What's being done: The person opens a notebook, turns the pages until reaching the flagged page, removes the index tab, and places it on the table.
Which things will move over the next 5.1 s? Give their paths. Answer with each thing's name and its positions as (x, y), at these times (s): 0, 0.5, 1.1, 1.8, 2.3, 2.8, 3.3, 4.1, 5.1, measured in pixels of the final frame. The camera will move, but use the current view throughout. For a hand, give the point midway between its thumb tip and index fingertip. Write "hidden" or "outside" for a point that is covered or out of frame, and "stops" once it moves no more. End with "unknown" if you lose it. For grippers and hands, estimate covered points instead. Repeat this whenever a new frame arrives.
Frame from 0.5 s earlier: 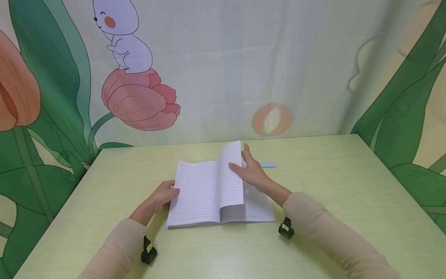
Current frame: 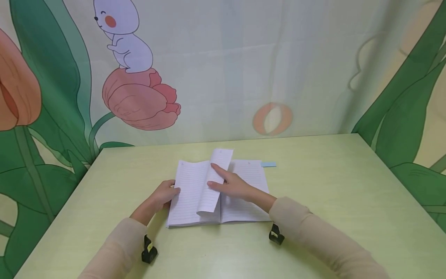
right hand: (211, 170) (198, 195) (205, 197) (246, 171) (248, 167) (237, 169) (233, 169) (216, 171) (219, 186)

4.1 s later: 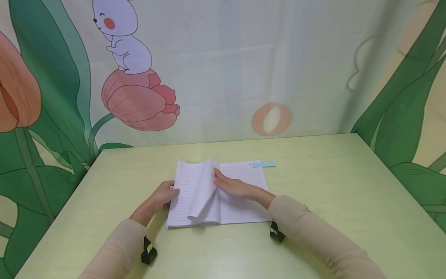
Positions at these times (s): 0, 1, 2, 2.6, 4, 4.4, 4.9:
right hand: (215, 172) (219, 186) (246, 169) (257, 163) (261, 159) (263, 157) (263, 154)

